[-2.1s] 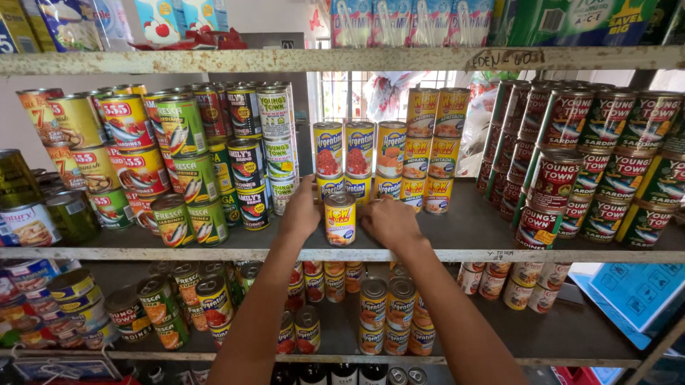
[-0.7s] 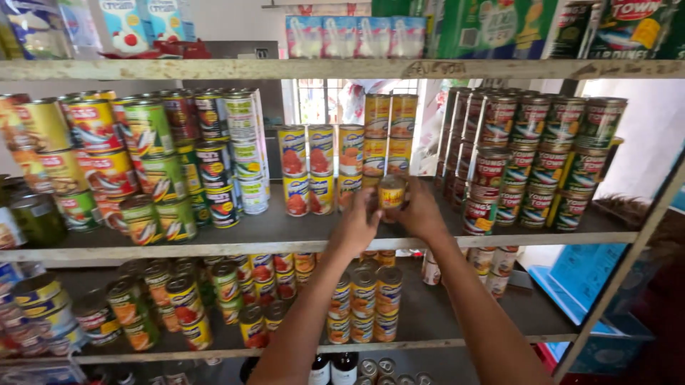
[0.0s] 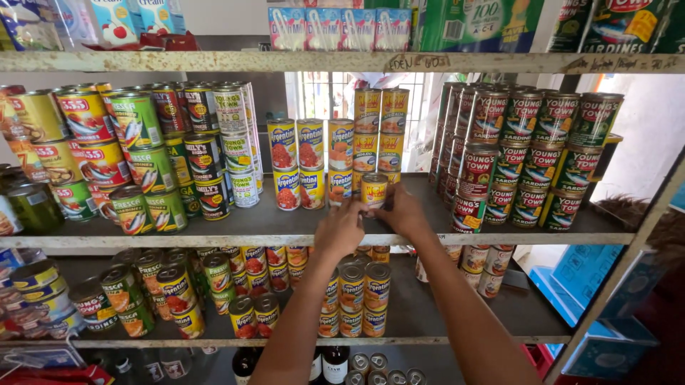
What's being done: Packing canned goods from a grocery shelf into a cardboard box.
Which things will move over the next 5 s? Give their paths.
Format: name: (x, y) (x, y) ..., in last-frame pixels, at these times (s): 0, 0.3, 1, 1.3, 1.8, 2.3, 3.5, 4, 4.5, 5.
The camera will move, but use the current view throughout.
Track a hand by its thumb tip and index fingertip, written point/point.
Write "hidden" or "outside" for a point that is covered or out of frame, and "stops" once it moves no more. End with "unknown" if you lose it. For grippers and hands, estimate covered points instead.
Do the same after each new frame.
small yellow-orange can: (374, 194) (373, 193) hidden hidden hidden hidden (358, 180) stops
Fresca tuna can: hidden hidden hidden hidden outside outside (337, 235) (254, 175) (219, 184) (198, 185)
left hand: (359, 219)/(362, 206) (358, 221)/(356, 205) (344, 376)/(347, 363) outside outside outside (315, 250)/(316, 228) (247, 198)/(234, 170) (205, 213)/(198, 184) (202, 242)/(183, 219)
right hand: (368, 215)/(390, 194) (367, 217)/(392, 196) (352, 364)/(352, 348) outside outside outside (322, 261)/(340, 219) (238, 193)/(264, 150) (219, 190)/(247, 161) (231, 213)/(246, 197)

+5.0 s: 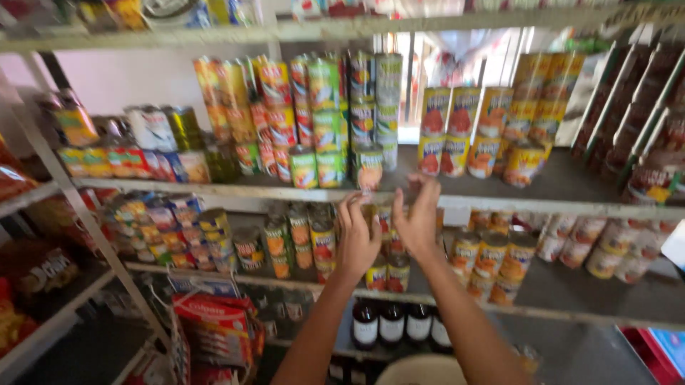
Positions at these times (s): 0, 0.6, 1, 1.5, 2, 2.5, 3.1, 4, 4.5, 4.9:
yellow Argentina corned beef can: outside outside outside outside outside outside (490, 189) (452, 159) (458, 170) hidden
left hand: (375, 216)/(363, 195) outside outside outside outside outside (489, 204)/(468, 177) (451, 186)/(435, 166) (446, 311)/(440, 291) outside
right hand: (399, 191)/(413, 177) outside outside outside outside outside (478, 211)/(494, 183) (446, 180)/(469, 157) (450, 301)/(447, 291) outside

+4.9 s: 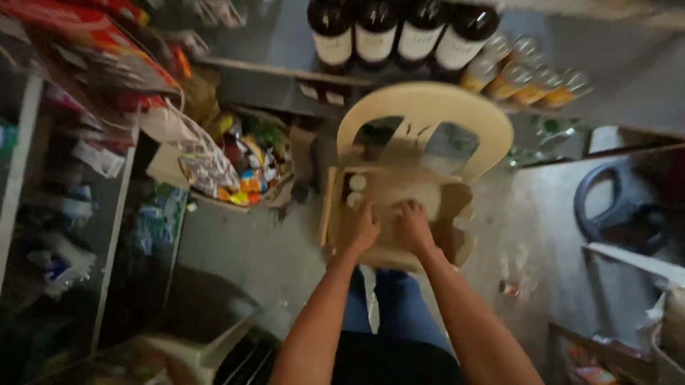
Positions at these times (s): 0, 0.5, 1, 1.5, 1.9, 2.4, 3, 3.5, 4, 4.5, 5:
yellow Argentina corned beef can: (355, 200) (374, 180) (383, 189) (424, 211) (512, 143) hidden hidden hidden hidden hidden hidden
left hand: (379, 213)/(373, 193) (372, 203)/(360, 204) (372, 204)/(366, 201) (400, 193)/(410, 195) (436, 106)/(447, 91) unknown
right hand: (395, 219)/(395, 206) (378, 215)/(391, 197) (395, 197)/(399, 194) (433, 199)/(427, 176) (455, 157)/(465, 117) unknown

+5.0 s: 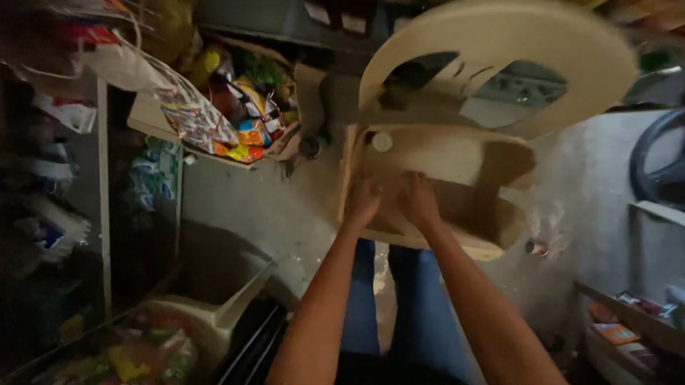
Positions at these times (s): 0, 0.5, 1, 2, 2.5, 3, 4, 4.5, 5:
yellow Argentina corned beef can: (381, 142) (382, 136) (419, 188) hidden hidden hidden hidden hidden hidden
left hand: (379, 185)/(375, 174) (377, 180)/(373, 165) (385, 169)/(417, 180) unknown
right hand: (403, 193)/(408, 172) (382, 148)/(386, 130) (444, 168)/(423, 150) unknown

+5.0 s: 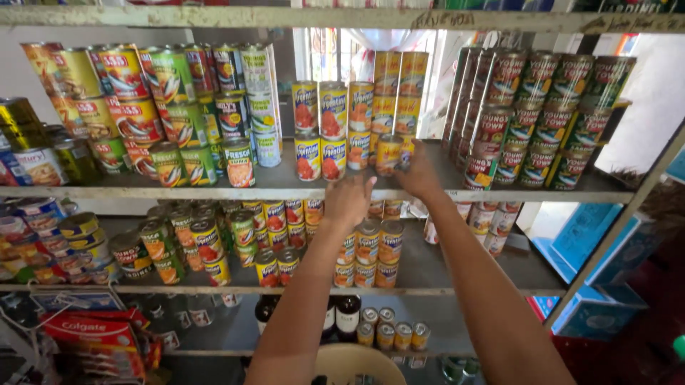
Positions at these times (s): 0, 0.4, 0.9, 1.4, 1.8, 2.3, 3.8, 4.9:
orange Argentina meat loaf can: (345, 246) hidden hidden hidden hidden hidden (343, 245) (333, 376)
left hand: (373, 179)/(359, 185) (369, 180)/(360, 180) (369, 179)/(362, 181) (367, 211)/(372, 190) outside outside (355, 250)/(322, 223) outside/(319, 363)
right hand: (391, 171)/(415, 138) (375, 169)/(400, 147) (376, 169)/(405, 146) (405, 204)/(413, 187) outside outside (380, 292)/(370, 272) outside/(346, 360)

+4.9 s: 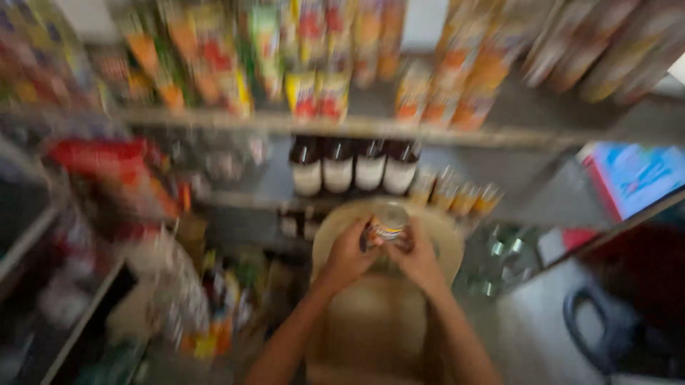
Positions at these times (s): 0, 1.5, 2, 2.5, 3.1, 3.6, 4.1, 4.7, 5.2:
orange Argentina meat loaf can: (391, 225) hidden hidden (346, 306) stops
orange Argentina meat loaf can: (412, 96) (412, 96) (404, 123) (400, 183) (375, 326) (350, 331) stops
orange Argentina meat loaf can: (455, 66) (455, 66) (455, 66) (455, 66) (455, 66) (455, 66) (455, 66) (443, 78) (434, 176)
left hand: (382, 245)/(373, 214) (397, 231)/(388, 200) (411, 144)/(382, 109) (405, 197)/(384, 165) (356, 345)/(357, 325) (371, 354)/(366, 356) (401, 271)/(397, 244) (466, 87)/(418, 48) (440, 191)/(429, 154)
right hand: (386, 243)/(400, 215) (400, 227)/(393, 198) (418, 163)/(415, 130) (398, 212)/(427, 176) (363, 331)/(379, 317) (375, 339)/(371, 327) (409, 270)/(407, 240) (474, 138)/(484, 86) (418, 192)/(442, 154)

